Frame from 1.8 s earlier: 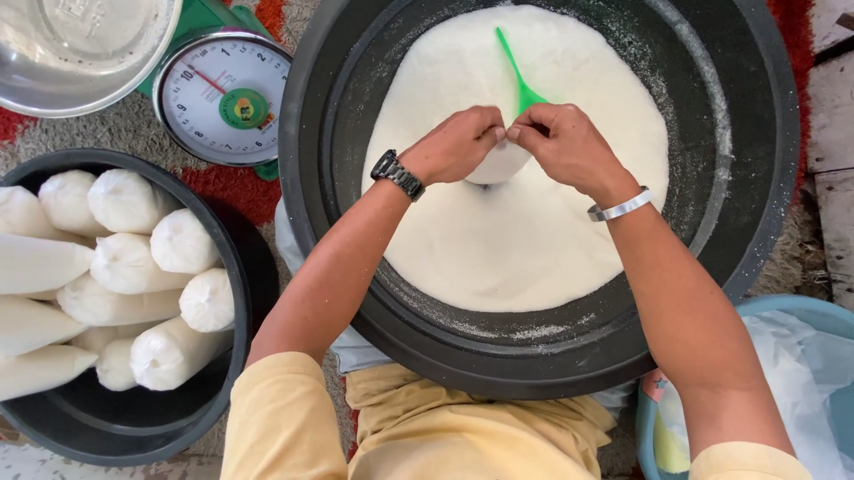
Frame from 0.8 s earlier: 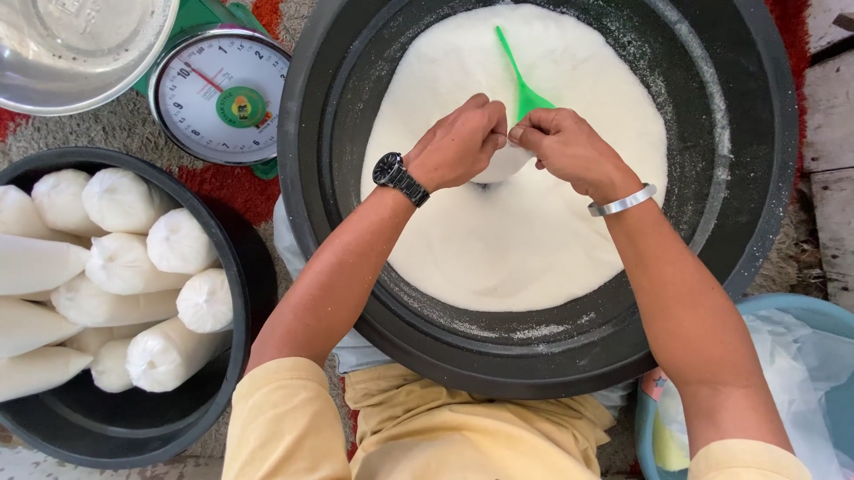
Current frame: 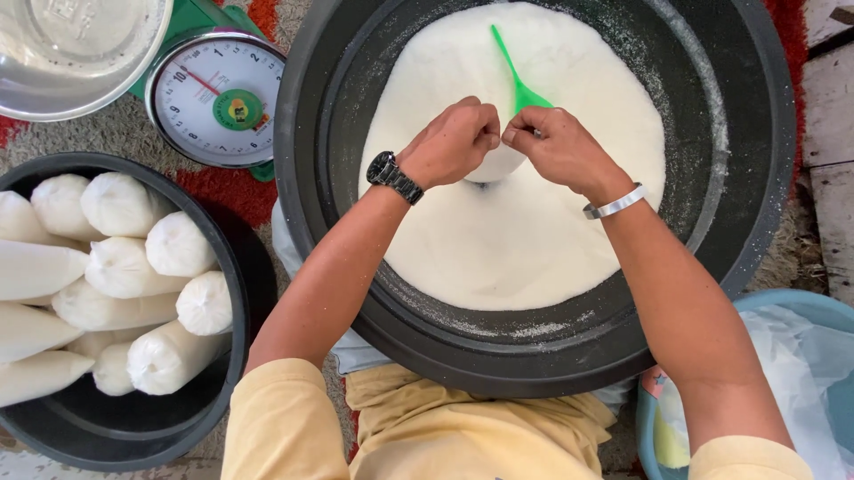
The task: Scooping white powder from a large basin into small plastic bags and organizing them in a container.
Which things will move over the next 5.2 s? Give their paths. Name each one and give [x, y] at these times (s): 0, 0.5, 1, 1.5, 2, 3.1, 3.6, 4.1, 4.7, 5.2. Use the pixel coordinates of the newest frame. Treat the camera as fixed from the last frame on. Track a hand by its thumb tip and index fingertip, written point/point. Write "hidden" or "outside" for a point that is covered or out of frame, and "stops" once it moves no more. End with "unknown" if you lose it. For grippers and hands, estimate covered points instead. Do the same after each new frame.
filled, knotted plastic bag of white powder: [495, 163] [494, 163] [492, 164] [493, 166] [491, 172] [489, 170] [483, 179] [490, 178] [482, 175] [481, 170]
left hand: [485, 138]/[483, 144] [488, 149]/[488, 133] [482, 138]/[483, 150] [482, 154]/[486, 144] [485, 149]/[487, 153] [484, 151]/[483, 147] [489, 154]/[492, 159] [494, 164]/[487, 149] [477, 162]/[464, 156] [490, 194]/[465, 170]
right hand: [512, 137]/[513, 145] [513, 142]/[510, 149] [517, 133]/[520, 143] [509, 154]/[505, 153] [509, 160]/[501, 151] [506, 148]/[498, 149] [506, 158]/[514, 161] [513, 158]/[527, 178] [485, 147]/[481, 148] [488, 145]/[480, 149]

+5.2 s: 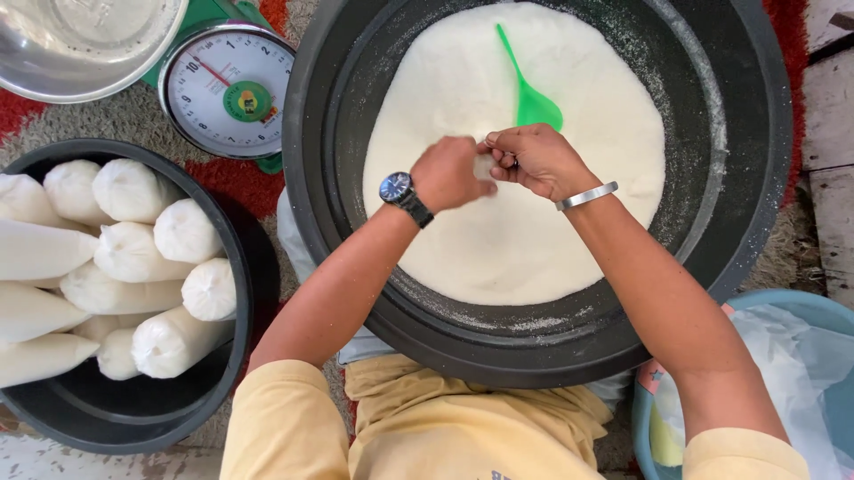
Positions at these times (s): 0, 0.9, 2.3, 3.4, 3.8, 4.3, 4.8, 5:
left hand: [493, 190]/[468, 166] [475, 150]/[473, 161] [483, 137]/[486, 137] [486, 154]/[476, 152] [487, 156]/[481, 149] [472, 145]/[472, 152] [467, 150]/[470, 155] [473, 156]/[474, 169]
right hand: [491, 141]/[484, 146] [484, 162]/[473, 156] [500, 143]/[494, 145] [500, 148]/[499, 149] [501, 145]/[498, 147] [502, 151]/[500, 149] [516, 144]/[516, 153] [515, 141]/[508, 148]

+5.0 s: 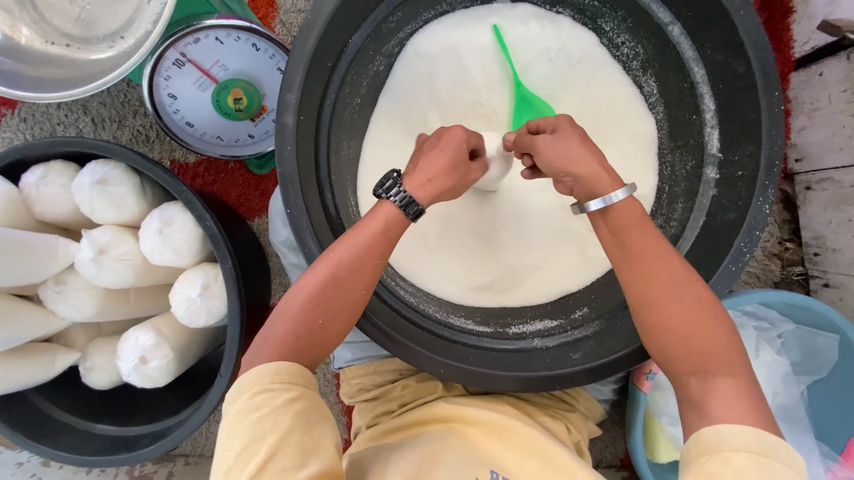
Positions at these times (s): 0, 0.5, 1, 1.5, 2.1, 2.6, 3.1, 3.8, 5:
filled, knotted plastic bag of white powder: [495, 163] [484, 172] [493, 173] [487, 171] [483, 170] [484, 159] [496, 172] [517, 136] outside
left hand: [475, 158]/[475, 171] [479, 143]/[486, 147] [490, 147]/[489, 146] [478, 143]/[481, 146] [476, 147]/[470, 144] [461, 150]/[464, 154] [496, 198]/[493, 126] [542, 187]/[516, 39] outside
right hand: [517, 144]/[510, 151] [498, 148]/[495, 148] [504, 141]/[504, 143] [497, 150]/[491, 148] [487, 144]/[485, 145] [500, 150]/[500, 153] [495, 150]/[495, 153] [525, 99]/[495, 113] [503, 131]/[509, 121]

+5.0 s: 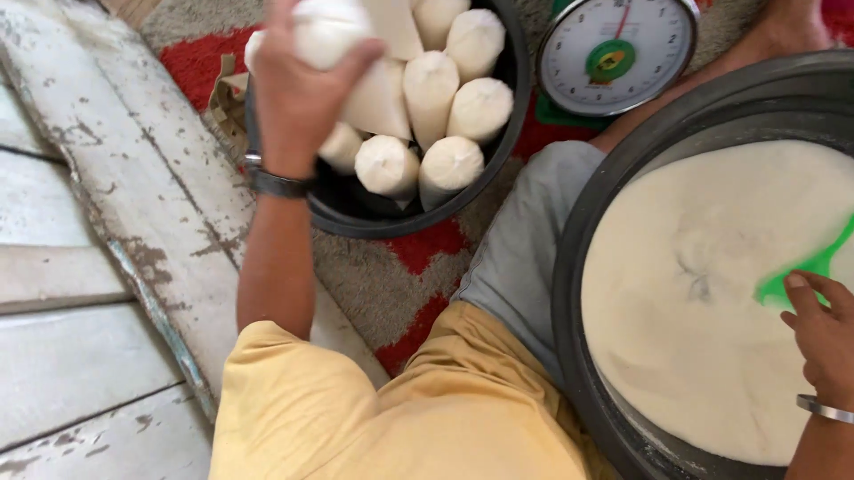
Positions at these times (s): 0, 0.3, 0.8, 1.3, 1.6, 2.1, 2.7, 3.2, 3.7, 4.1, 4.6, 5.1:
filled, knotted plastic bag of white powder: [330, 32] [306, 132] [319, 169] [365, 201] stops
green plastic scoop: [798, 276] [789, 275] [791, 268] [839, 277] outside stops
clear plastic bag: hidden hidden hidden hidden hidden hidden outside outside outside outside [853, 287] [843, 289]
left hand: [382, 48]/outside [324, 119]/[274, 91] [328, 170]/[303, 128] [352, 191]/[348, 162] [338, 140]/[337, 148] [515, 169]/[516, 176] [559, 201]/[563, 203] outside outside outside [837, 246]/[853, 266] [824, 259]/outside
right hand: [796, 281]/[799, 277] [794, 279]/[795, 275] [799, 276]/[795, 269] [812, 292]/[810, 285] outside outside outside outside outside outside outside outside

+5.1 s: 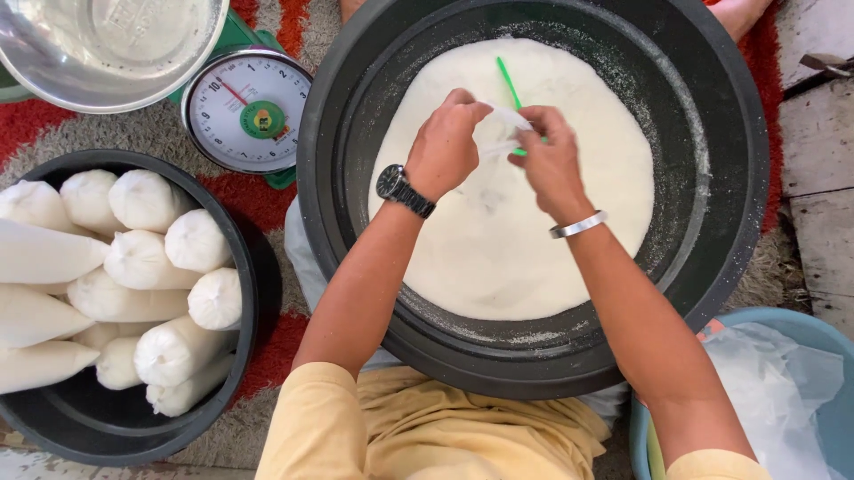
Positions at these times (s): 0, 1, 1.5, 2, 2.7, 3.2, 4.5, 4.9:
green plastic scoop: [518, 133] [518, 133] [518, 133] [518, 133] [473, 183] [451, 192] [455, 159] [450, 145]
clear plastic bag: [496, 136] [487, 129] [486, 136] [489, 137] [485, 131] [474, 138] [462, 134] [472, 148]
left hand: [463, 132]/[488, 114] [458, 118]/[466, 101] [448, 141]/[464, 131] [452, 144]/[480, 123] [442, 139]/[469, 106] [435, 136]/[459, 106] [432, 133]/[453, 109] [442, 137]/[464, 109]
right hand: [521, 133]/[517, 115] [505, 140]/[502, 121] [500, 137]/[503, 144] [507, 125]/[507, 130] [491, 175]/[498, 168] [472, 185]/[470, 181] [537, 121]/[537, 123] [533, 102]/[534, 97]

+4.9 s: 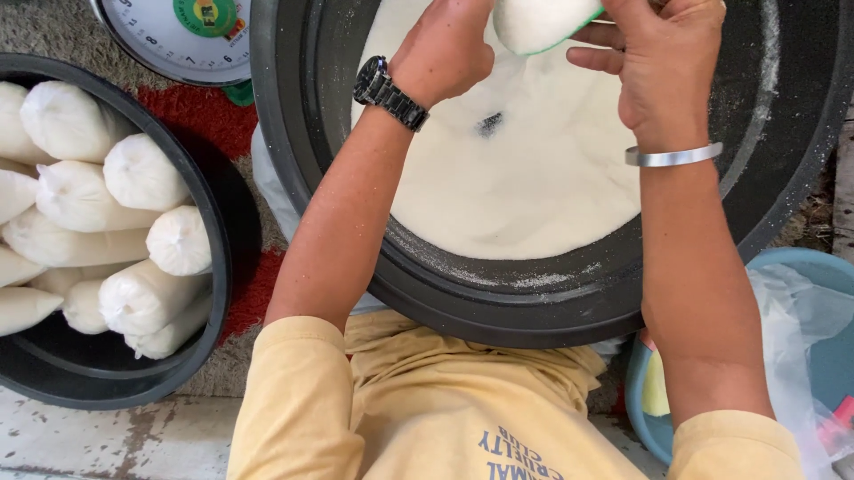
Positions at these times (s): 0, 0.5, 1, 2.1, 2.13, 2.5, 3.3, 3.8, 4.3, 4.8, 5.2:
green plastic scoop: [550, 24] [542, 29] [538, 29] [542, 31] [542, 31] [537, 30] [540, 23] [533, 26] [532, 19] [590, 58] [507, 134]
left hand: [463, 42]/[495, 2] [465, 42]/[488, 7] [466, 45]/[488, 8] [463, 49]/[494, 1] [463, 49]/[494, 0] [470, 59]/[498, 3] [468, 66]/outside [471, 65]/outside [464, 63]/[483, 4] [467, 62]/[473, 22] [467, 57]/[466, 40]
right hand: outside outside outside outside outside outside outside outside/[576, 2] [558, 12]/[568, 6] [617, 28]/[620, 25] [505, 134]/[506, 134]

